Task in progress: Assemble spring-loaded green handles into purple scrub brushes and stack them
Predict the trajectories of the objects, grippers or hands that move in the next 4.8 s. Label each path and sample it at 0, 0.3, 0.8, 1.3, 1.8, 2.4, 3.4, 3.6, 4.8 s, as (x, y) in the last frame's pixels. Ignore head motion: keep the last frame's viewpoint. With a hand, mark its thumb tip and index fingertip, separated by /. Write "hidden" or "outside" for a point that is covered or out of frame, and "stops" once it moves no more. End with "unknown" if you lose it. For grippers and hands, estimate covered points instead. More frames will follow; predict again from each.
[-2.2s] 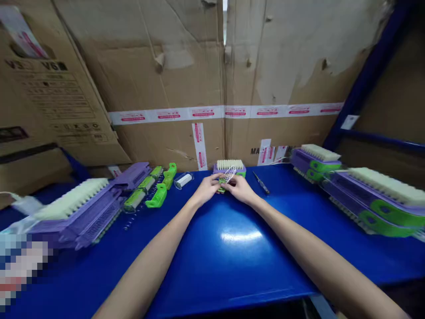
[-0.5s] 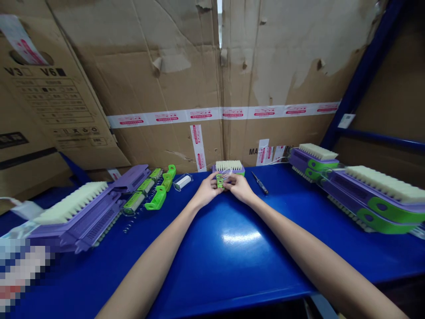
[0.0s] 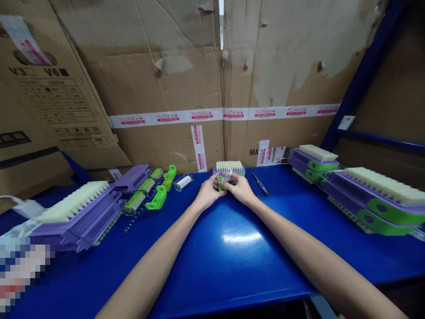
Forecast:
small green plastic plate: (221, 183) (215, 178) (216, 179) (200, 176) hidden hidden hidden hidden (214, 184)
metal coil spring: (227, 175) (212, 161) (209, 166) (212, 164) hidden hidden (210, 167) (214, 168) (242, 177)
left hand: (228, 192)/(222, 173) (224, 182)/(214, 172) (225, 182)/(215, 175) (207, 181)/(197, 167) (201, 182)/(193, 169) (193, 178)/(189, 167) (201, 177)/(205, 171) (208, 176)/(212, 172) (228, 182)/(226, 184)
right hand: (221, 183)/(221, 177) (227, 178)/(225, 173) (233, 183)/(233, 167) (237, 183)/(233, 168) (237, 181)/(238, 166) (238, 180)/(239, 168) (239, 178)/(242, 166) (233, 177)/(234, 170) (226, 180)/(225, 176)

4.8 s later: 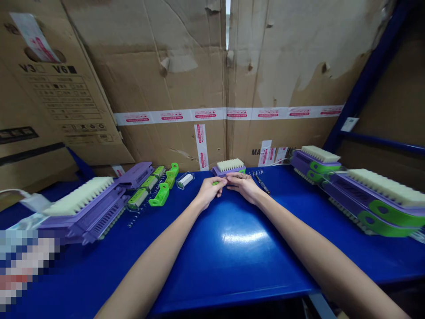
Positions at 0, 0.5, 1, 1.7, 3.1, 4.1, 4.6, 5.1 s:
metal coil spring: (244, 176) (238, 180) (236, 180) (235, 179) (237, 185) stops
left hand: (230, 180)/(228, 183) (221, 183)/(221, 182) (219, 181)/(218, 176) (222, 184)/(223, 179) (222, 175)/(220, 178) (225, 185)/(223, 173) stops
right hand: (228, 178)/(227, 175) (224, 184)/(224, 179) (223, 183)/(221, 182) (226, 186)/(224, 184) (224, 186)/(223, 182) (225, 188)/(222, 184) stops

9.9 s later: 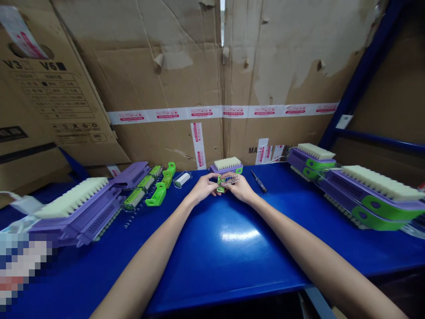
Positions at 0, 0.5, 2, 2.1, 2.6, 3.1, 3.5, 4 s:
metal coil spring: (231, 180) (222, 184) (233, 186) (235, 185) (234, 182) (228, 186) (226, 192) (227, 194)

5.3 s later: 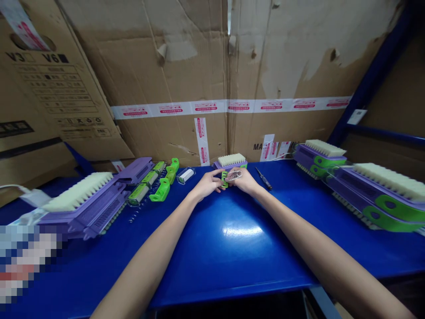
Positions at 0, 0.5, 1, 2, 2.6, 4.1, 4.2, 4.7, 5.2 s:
small green plastic plate: (224, 180) (224, 179) (225, 177) (197, 162) (199, 167) (192, 162) (194, 162) (211, 169) (214, 170)
metal coil spring: (234, 175) (234, 170) (238, 165) (212, 152) (217, 152) (210, 163) (211, 164) (215, 169) (215, 170)
left hand: (224, 185)/(226, 170) (228, 188)/(225, 169) (231, 187)/(224, 169) (206, 163)/(195, 161) (206, 169)/(196, 161) (201, 168)/(194, 155) (202, 169)/(196, 155) (218, 180)/(213, 161) (222, 178)/(211, 164)
right hand: (226, 179)/(228, 178) (232, 179)/(226, 169) (226, 174)/(225, 170) (229, 179)/(229, 163) (229, 176)/(229, 161) (235, 172)/(244, 151) (235, 173)/(242, 151) (229, 178)/(233, 155) (228, 179)/(234, 154)

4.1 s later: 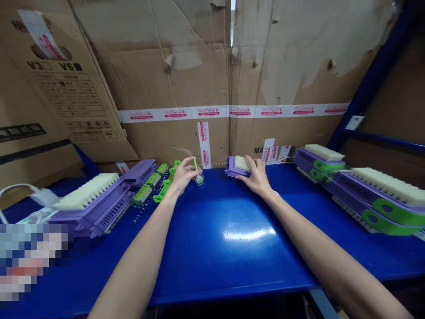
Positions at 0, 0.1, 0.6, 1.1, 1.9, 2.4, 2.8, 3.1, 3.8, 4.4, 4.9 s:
purple scrub brush with white bristles: (240, 167) (239, 167) (232, 172) (233, 171) (231, 173) (231, 173) (232, 172) (231, 173) (232, 171) (233, 169) (224, 171)
small green plastic plate: (195, 164) (197, 165) (213, 171) (216, 172) (213, 173) (215, 173) (216, 172) (216, 174) (221, 164) (226, 155) (220, 156)
left hand: (204, 171)/(197, 157) (205, 171)/(198, 158) (220, 182)/(215, 164) (223, 180)/(214, 166) (217, 173)/(208, 168) (221, 174)/(215, 172) (217, 173)/(215, 171) (219, 173)/(216, 174) (218, 173)/(220, 167) (226, 175)/(220, 155) (226, 175)/(216, 154)
right hand: (237, 174)/(246, 154) (236, 176)/(244, 155) (230, 181)/(234, 158) (230, 181)/(235, 158) (229, 183)/(232, 159) (228, 183)/(232, 159) (229, 182)/(233, 158) (228, 183)/(232, 159) (229, 181)/(235, 158) (232, 170)/(239, 156) (231, 172)/(231, 160)

